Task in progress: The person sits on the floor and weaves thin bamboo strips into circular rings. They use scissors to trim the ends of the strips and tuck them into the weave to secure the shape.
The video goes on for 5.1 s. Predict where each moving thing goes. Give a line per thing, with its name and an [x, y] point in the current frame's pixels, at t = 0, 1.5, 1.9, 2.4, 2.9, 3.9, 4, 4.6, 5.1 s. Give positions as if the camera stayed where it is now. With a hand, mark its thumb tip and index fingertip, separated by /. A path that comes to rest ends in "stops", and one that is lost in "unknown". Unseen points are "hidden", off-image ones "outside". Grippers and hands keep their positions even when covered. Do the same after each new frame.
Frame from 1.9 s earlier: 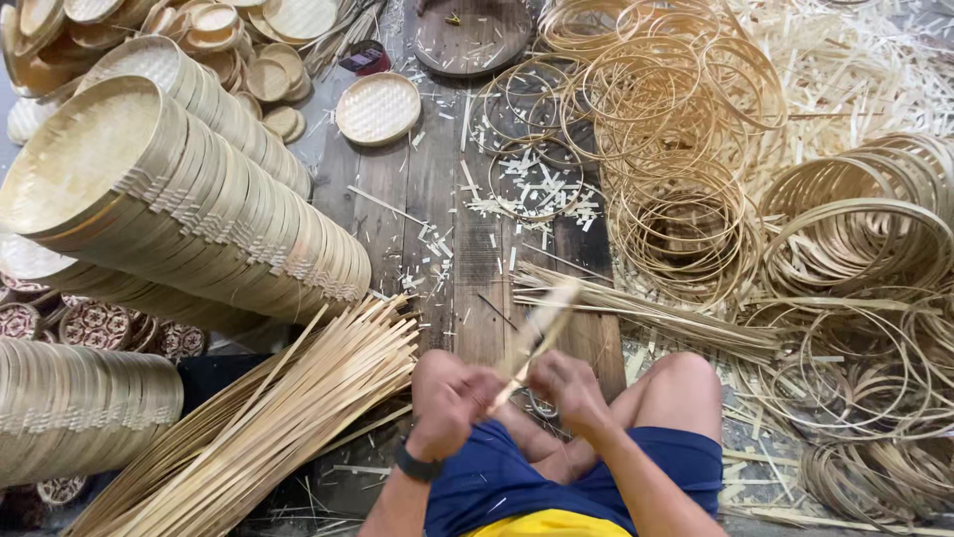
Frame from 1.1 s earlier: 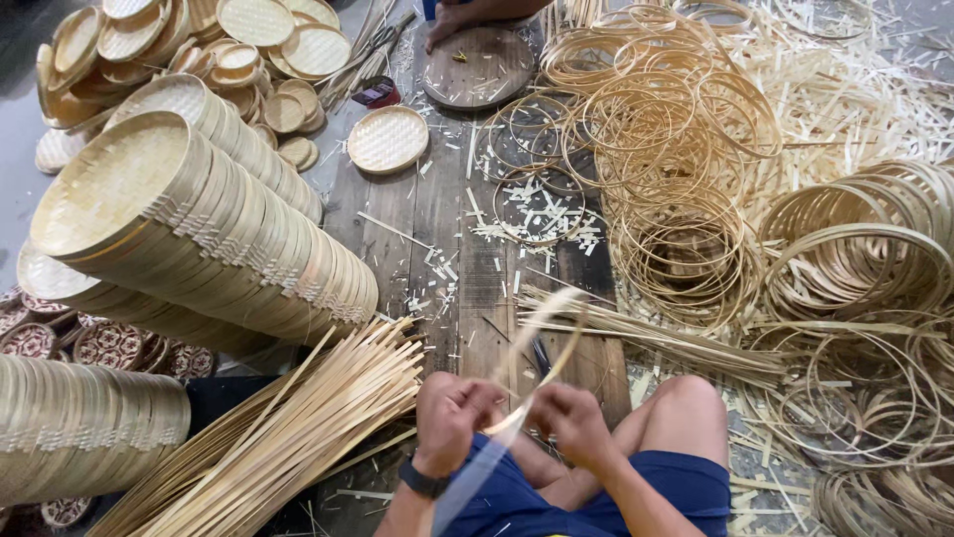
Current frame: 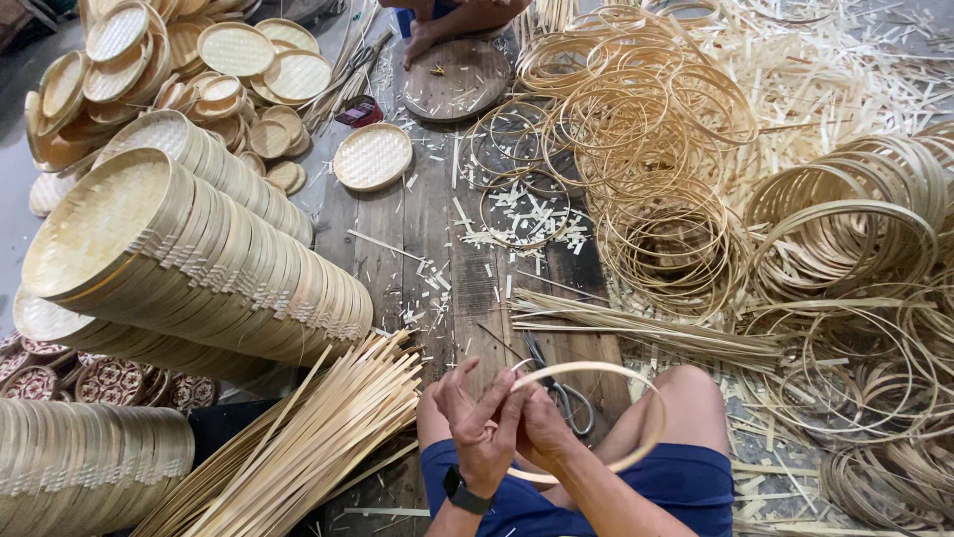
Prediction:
thin bamboo strip ring: [578, 422] [461, 442] [481, 438] [564, 449] [576, 435] [594, 461] [595, 462] [587, 474] [560, 457]
left hand: [514, 400]/[510, 384] [508, 391]/[517, 398] [506, 388]/[512, 399] [530, 405]/[529, 398] [527, 394]/[530, 387] [523, 382]/[528, 392] [520, 378]/[529, 395] [519, 368]/[525, 409] [494, 380]/[497, 402]
right hand: [504, 388]/[500, 385] [524, 388]/[531, 383] [529, 400]/[531, 395] [555, 402]/[551, 421] [559, 427]/[567, 447] [550, 401]/[545, 385] [537, 402]/[533, 385] [535, 400]/[536, 388] [588, 385]/[590, 386]

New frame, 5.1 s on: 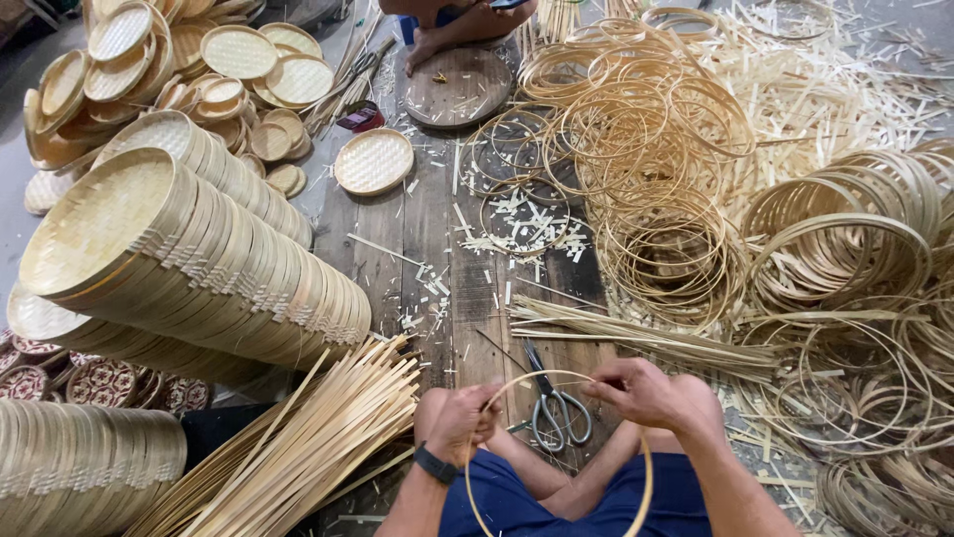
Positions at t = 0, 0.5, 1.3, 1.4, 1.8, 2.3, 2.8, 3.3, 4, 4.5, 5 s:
thin bamboo strip ring: hidden hidden [391, 487] [442, 448] [649, 411] [530, 500] [548, 450] [541, 447] [566, 321] [557, 309] [621, 366]
left hand: [493, 385]/[496, 407] [381, 438]/[373, 417] [531, 415]/[523, 400] [517, 420]/[513, 414] [375, 471]/[374, 477] [395, 379]/[405, 365] [528, 388]/[525, 402] [541, 402]/[532, 414] [526, 366]/[539, 372] [530, 367]/[541, 371] [567, 402]/[574, 405]
right hand: [588, 391]/[589, 392] [632, 358]/[622, 365] [545, 404]/[541, 400] [605, 374]/[605, 372] [888, 349]/[933, 337] [628, 328]/[628, 314] [574, 411]/[539, 401] [568, 410]/[553, 396] [583, 373]/[583, 368] [586, 374]/[592, 377] [561, 363]/[564, 359]

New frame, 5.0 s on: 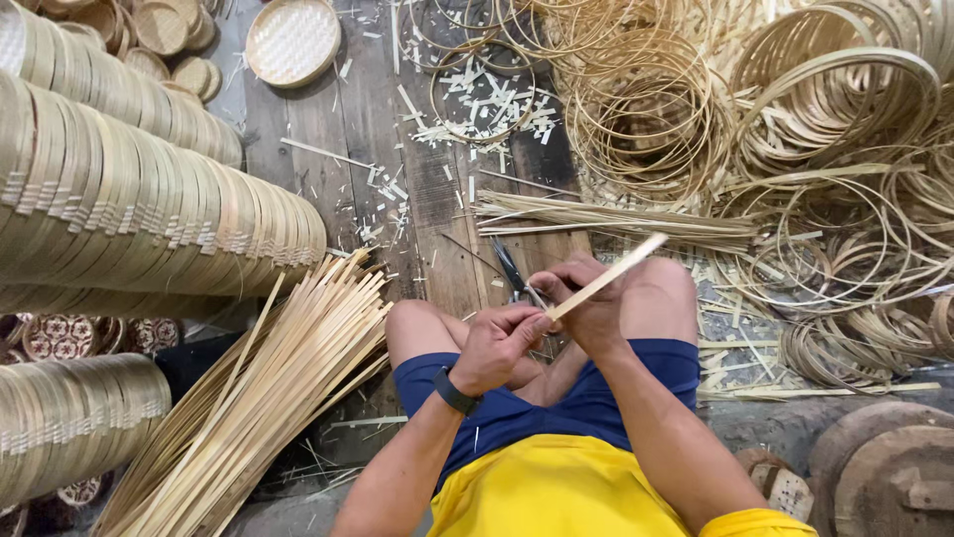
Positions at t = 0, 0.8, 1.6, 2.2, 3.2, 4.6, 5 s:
thin bamboo strip ring: [605, 277] [606, 276] [558, 234] [528, 247] [629, 268] [478, 371] [559, 338]
left hand: [546, 323]/[554, 324] [550, 328]/[560, 335] [520, 299]/[533, 307] [530, 305]/[541, 297] [509, 289]/[520, 287] [529, 283]/[532, 295] [485, 244]/[488, 250]
right hand: [539, 280]/[542, 275] [556, 310]/[558, 302] [557, 314]/[551, 312] [546, 310]/[541, 298] [533, 295]/[531, 288] [546, 293]/[552, 293] [604, 264]/[594, 257]

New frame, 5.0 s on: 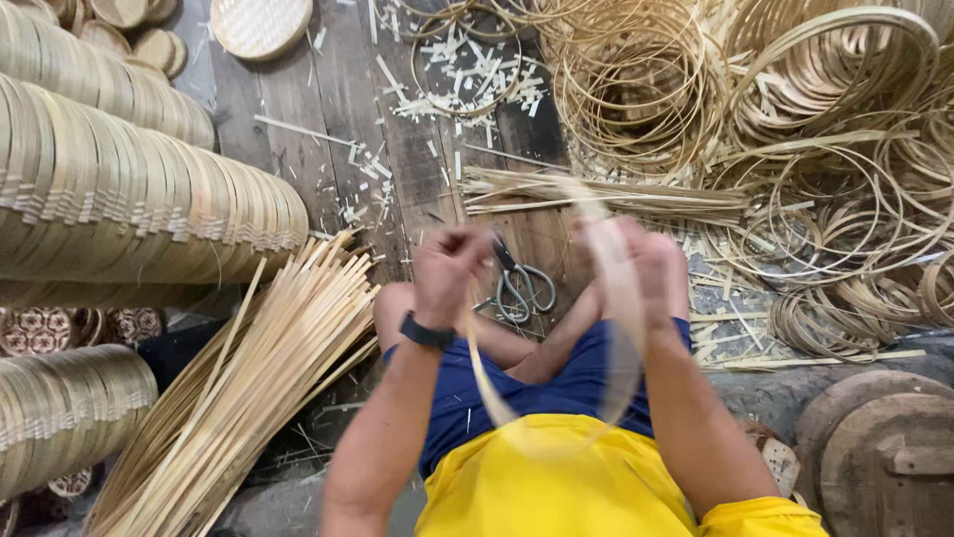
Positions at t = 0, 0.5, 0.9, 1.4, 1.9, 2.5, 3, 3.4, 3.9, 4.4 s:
thin bamboo strip ring: [552, 321] [574, 289] [581, 311] [594, 324] [599, 334] [592, 364] [592, 380] hidden hidden hidden
black metal scissors: [514, 276] [514, 276] [514, 276] [514, 276] [514, 276] [514, 276] [514, 276] [514, 276] [503, 274] [528, 229]
left hand: [474, 227]/[477, 233] [536, 271]/[546, 252] [523, 266]/[524, 252] [533, 265]/[525, 279] [539, 275]/[534, 287] [524, 279]/[529, 291] [513, 251]/[519, 303] [437, 284]/[465, 293] [395, 397]/[402, 401] [373, 434]/[383, 435]
right hand: [596, 244]/[586, 238] [552, 270]/[549, 292] [547, 299]/[552, 318] [549, 248]/[539, 245] [570, 228]/[570, 234] [538, 298]/[539, 278] [535, 309]/[538, 305] [628, 167]/[632, 183] [512, 299]/[532, 279] [553, 254]/[561, 239]

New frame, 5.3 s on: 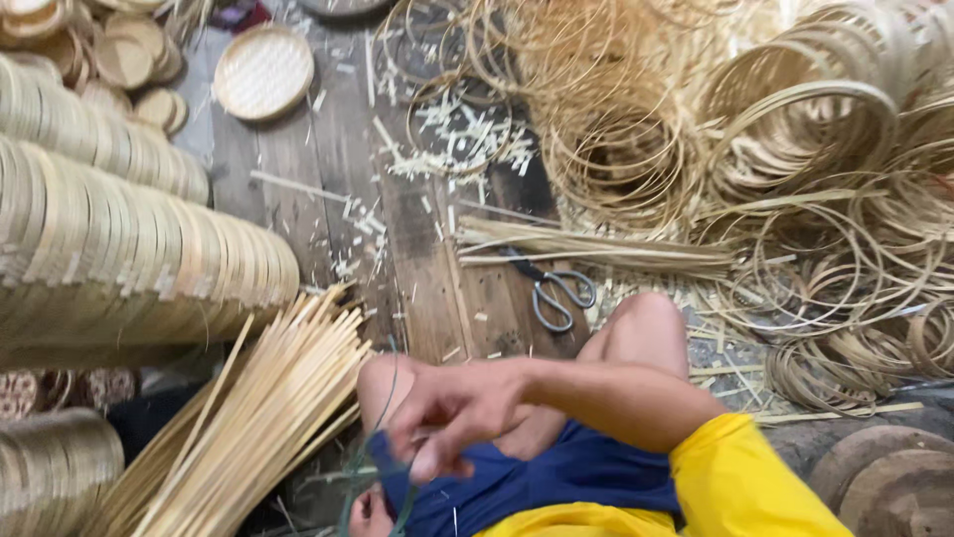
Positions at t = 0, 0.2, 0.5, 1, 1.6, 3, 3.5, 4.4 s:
thin bamboo strip ring: hidden hidden hidden hidden [377, 465] [579, 519] [564, 473] [518, 484]
dark green thin strip: [373, 433] [596, 109] [616, 82] [656, 26] outside stops
left hand: [375, 473]/[370, 486] [370, 453]/[368, 466] [365, 439]/[366, 449] [324, 442]/[333, 443] [366, 458]/[379, 451] [381, 478]/[380, 497] [438, 435]/[431, 456] [515, 423]/[513, 433]
right hand: [444, 428]/[436, 423] [643, 90]/[637, 119] [793, 139]/[778, 145] [565, 358]/[564, 363] [485, 365]/[472, 371] [779, 358]/[729, 407] [631, 325]/[650, 339] [546, 444]/[515, 442]

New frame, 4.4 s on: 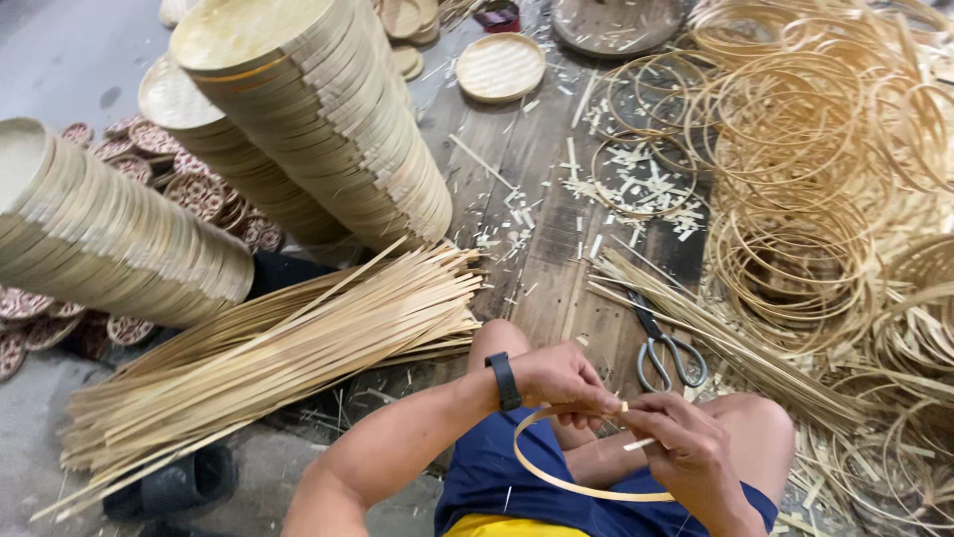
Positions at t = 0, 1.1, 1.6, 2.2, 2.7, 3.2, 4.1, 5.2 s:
thin bamboo strip ring: [596, 455] [628, 274] [648, 254] [663, 275] [687, 350] [624, 349] [588, 337] [615, 470]
left hand: [615, 406]/[603, 418] [524, 265]/[539, 269] [582, 313]/[595, 313] [611, 337]/[620, 333] [627, 378]/[631, 386] [624, 389]/[634, 383] [589, 390]/[605, 381] [559, 387]/[567, 382]
right hand: [643, 433]/[622, 410] [683, 409]/[679, 400] [660, 384]/[660, 374] [642, 351]/[643, 350] [640, 356]/[640, 354] [635, 382]/[637, 373] [612, 398]/[611, 381] [586, 383]/[581, 375]

